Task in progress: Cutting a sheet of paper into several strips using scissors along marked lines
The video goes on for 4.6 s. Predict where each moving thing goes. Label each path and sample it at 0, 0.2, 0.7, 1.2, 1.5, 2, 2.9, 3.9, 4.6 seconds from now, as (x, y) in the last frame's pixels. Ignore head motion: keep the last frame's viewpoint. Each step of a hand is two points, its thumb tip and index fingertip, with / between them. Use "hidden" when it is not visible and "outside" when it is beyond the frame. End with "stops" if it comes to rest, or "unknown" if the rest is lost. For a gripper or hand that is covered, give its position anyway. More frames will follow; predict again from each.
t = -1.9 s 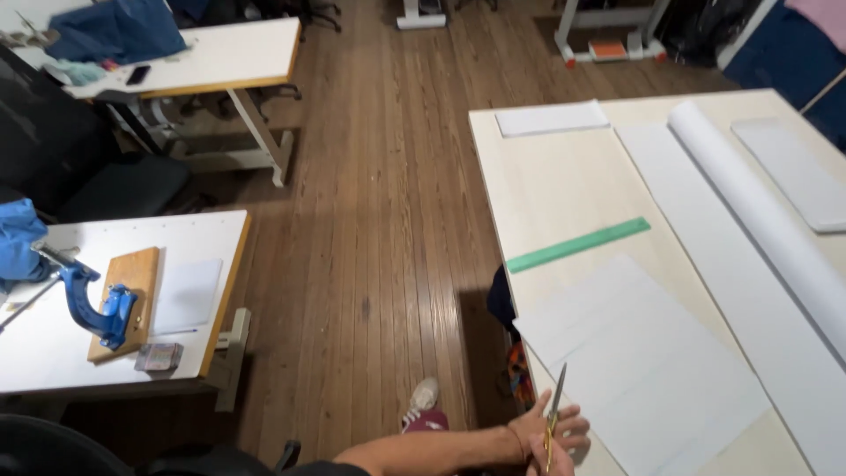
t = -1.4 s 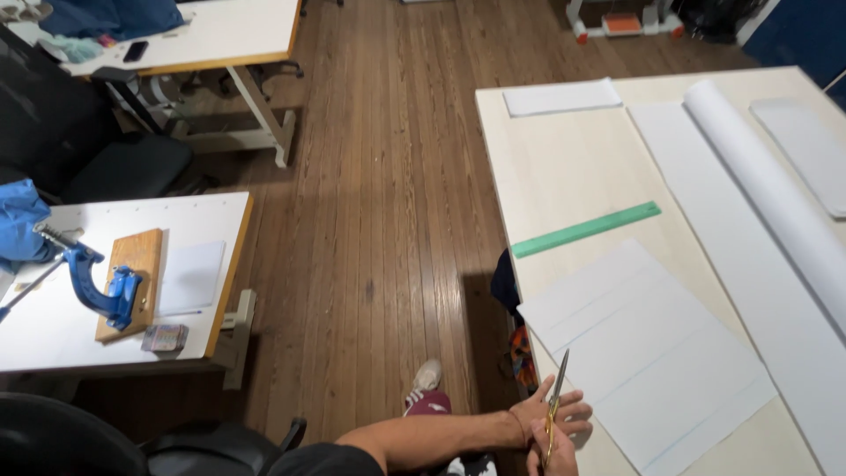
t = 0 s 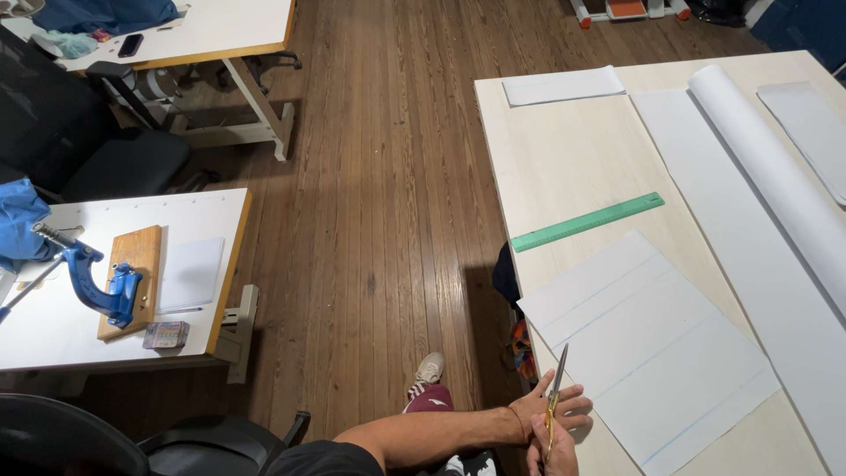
gold-handled scissors: (553, 401) (555, 405) (595, 403) (569, 362) (556, 360) (546, 350) (549, 355) (570, 336) (591, 319)
left hand: (563, 441)/(591, 419) (562, 441)/(591, 424) (565, 395)/(585, 364) (552, 341)/(561, 325) (553, 321)/(551, 319) (549, 338)/(549, 327) (536, 364)/(550, 350) (537, 377)/(553, 346) (541, 380)/(556, 346)
right hand: (534, 414)/(521, 424) (535, 416)/(521, 444) (589, 415)/(560, 424) (581, 374)/(541, 376) (565, 367)/(527, 375) (544, 353)/(514, 364) (539, 352)/(511, 363) (561, 332)/(537, 343) (585, 314)/(560, 327)

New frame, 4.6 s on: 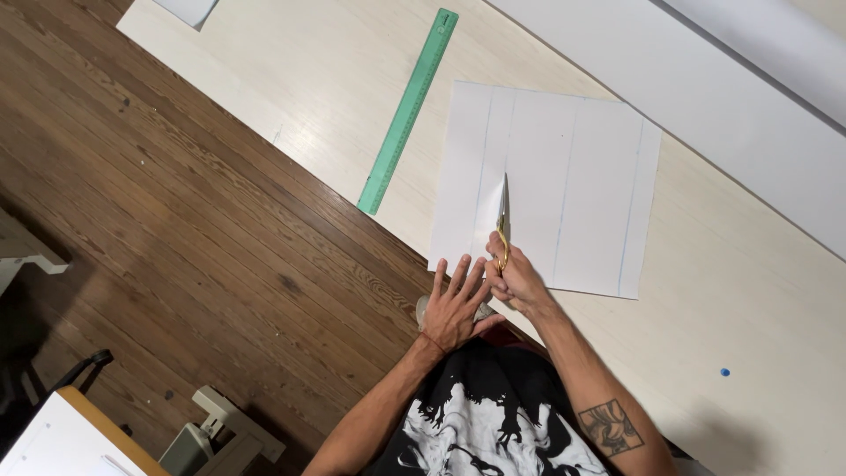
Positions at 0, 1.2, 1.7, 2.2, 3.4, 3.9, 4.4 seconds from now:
gold-handled scissors: (504, 225) (510, 165) (514, 131) (573, 154) hidden hidden (568, 175)
white paper sheet with blue lines: (546, 188) (547, 191) (549, 187) (573, 163) stops
white paper strip with blue line: hidden hidden hidden (462, 182) (229, 25) (246, 15) outside
left hand: (508, 318)/(496, 275) (508, 319)/(500, 272) (508, 321)/(499, 273) (445, 280)/(418, 260) outside/(173, 3) outside outside
right hand: (497, 229)/(485, 252) (500, 170)/(495, 194) (504, 134)/(499, 161) (553, 172)/(546, 192) unknown

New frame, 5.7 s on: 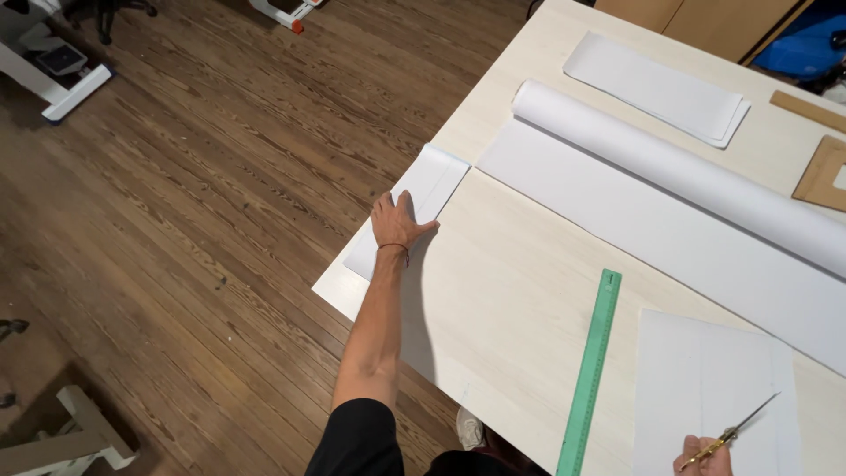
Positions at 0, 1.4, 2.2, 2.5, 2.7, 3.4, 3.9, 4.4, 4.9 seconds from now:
gold-handled scissors: (728, 435) outside outside outside outside outside outside outside outside
white paper sheet with blue lines: (715, 394) (692, 411) (681, 402) (684, 407) (685, 402) (679, 400) (675, 402) (672, 399) (662, 395)
white paper strip with blue line: (415, 201) (442, 329) stops
left hand: (437, 223)/(406, 194) outside outside outside outside outside outside outside outside
right hand: (691, 432)/(700, 455) outside outside outside outside outside outside outside outside

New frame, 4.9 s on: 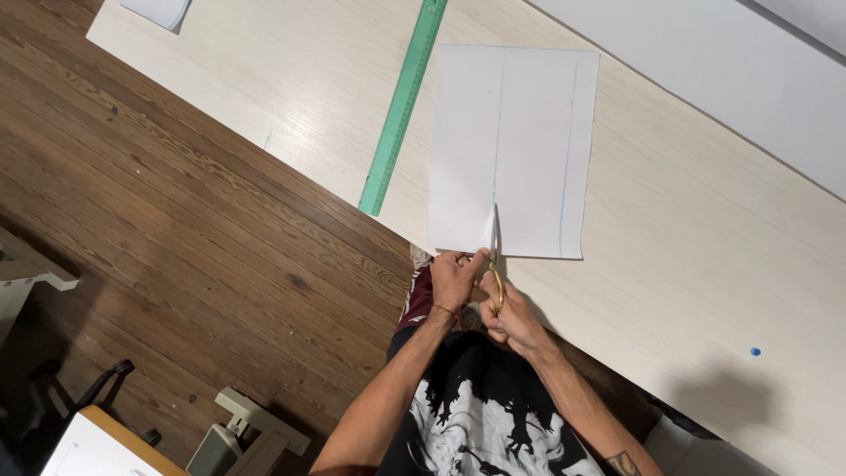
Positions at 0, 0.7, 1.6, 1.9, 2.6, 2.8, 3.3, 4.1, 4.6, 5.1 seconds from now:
gold-handled scissors: (496, 258) (495, 245) (499, 246) (496, 237) (496, 214) (496, 206) (495, 181) (492, 144) (492, 122) (492, 97)
left hand: (483, 253)/(480, 262) (484, 250)/(482, 264) (511, 300)/(503, 252) (511, 308)/(502, 250) stops
right hand: (490, 268)/(474, 289) (488, 250)/(478, 273) (496, 249)/(482, 277) (488, 248)/(478, 270) (489, 225)/(481, 249) (488, 215)/(480, 239) (488, 190)/(484, 216) (487, 151)/(487, 179) (485, 126)/(486, 156) (484, 101)/(486, 132)

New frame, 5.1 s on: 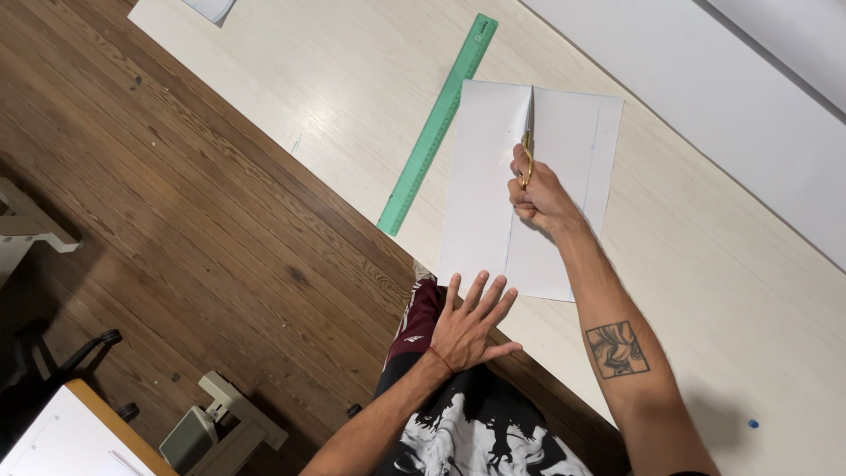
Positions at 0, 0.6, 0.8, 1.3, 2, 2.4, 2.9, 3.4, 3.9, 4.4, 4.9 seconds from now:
gold-handled scissors: (527, 138) (594, 183) (601, 228) (579, 232) (572, 205) (576, 206) (580, 212) (578, 207) (580, 210) (565, 215) (567, 216)
white paper sheet with blue lines: (535, 189) (577, 181) stops
plain white paper strip: hidden (484, 194) (484, 185) (438, 177) outside outside outside outside outside outside outside
stack of white paper strips: (210, 9) (210, 9) (210, 9) (210, 9) (210, 9) (210, 9) (210, 9) (210, 9) (210, 9) outside outside
left hand: (523, 349)/(519, 290) (488, 327)/(462, 290) (461, 280)/(438, 276) (334, 205)/(339, 195) outside outside outside outside outside outside outside
right hand: (519, 141)/(515, 170) (574, 190)/(565, 207) (577, 237)/(561, 247) (541, 236)/(546, 240) (541, 201)/(539, 212) (543, 200)/(544, 214) (546, 205)/(547, 217) (546, 203)/(545, 217) (547, 205)/(548, 219) (532, 210)/(536, 224) (533, 211)/(538, 222)

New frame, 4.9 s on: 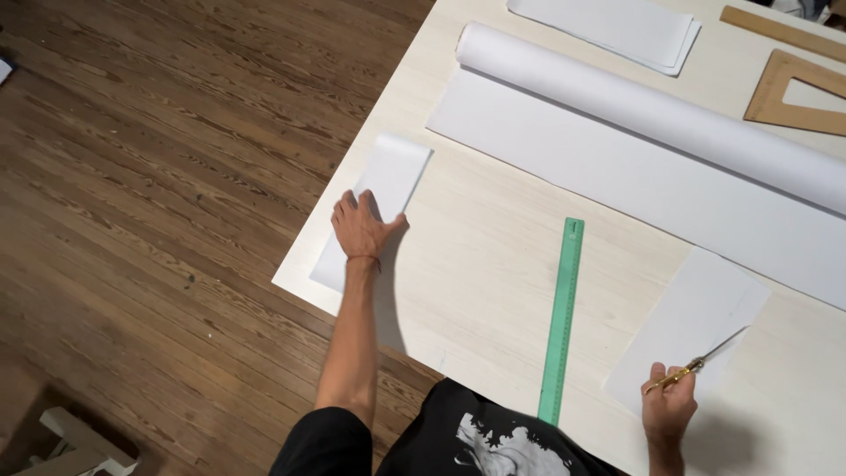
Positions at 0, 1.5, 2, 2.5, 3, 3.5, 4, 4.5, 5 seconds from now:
gold-handled scissors: (694, 365) (693, 364) (692, 363) (747, 408) outside outside outside outside outside
white paper sheet with blue lines: (690, 331) (690, 331) (690, 331) (690, 331) (654, 337) (630, 360) (614, 344) stops
plain white paper strip: (375, 205) (377, 216) (378, 223) (486, 410) stops
stack of white paper strips: (375, 209) (377, 219) (378, 226) (486, 410) stops
left hand: (402, 215)/(368, 193) (423, 196)/(380, 176) (422, 194)/(376, 175) (493, 262)/(470, 239) (636, 434)/(643, 400) outside/(638, 462) (650, 450)/(653, 463) (673, 457)/(666, 465) (672, 456)/(667, 464)
right hand: (657, 364)/(664, 373) (656, 365)/(663, 376) (653, 365)/(659, 371) (710, 408)/(701, 413) outside outside outside outside outside

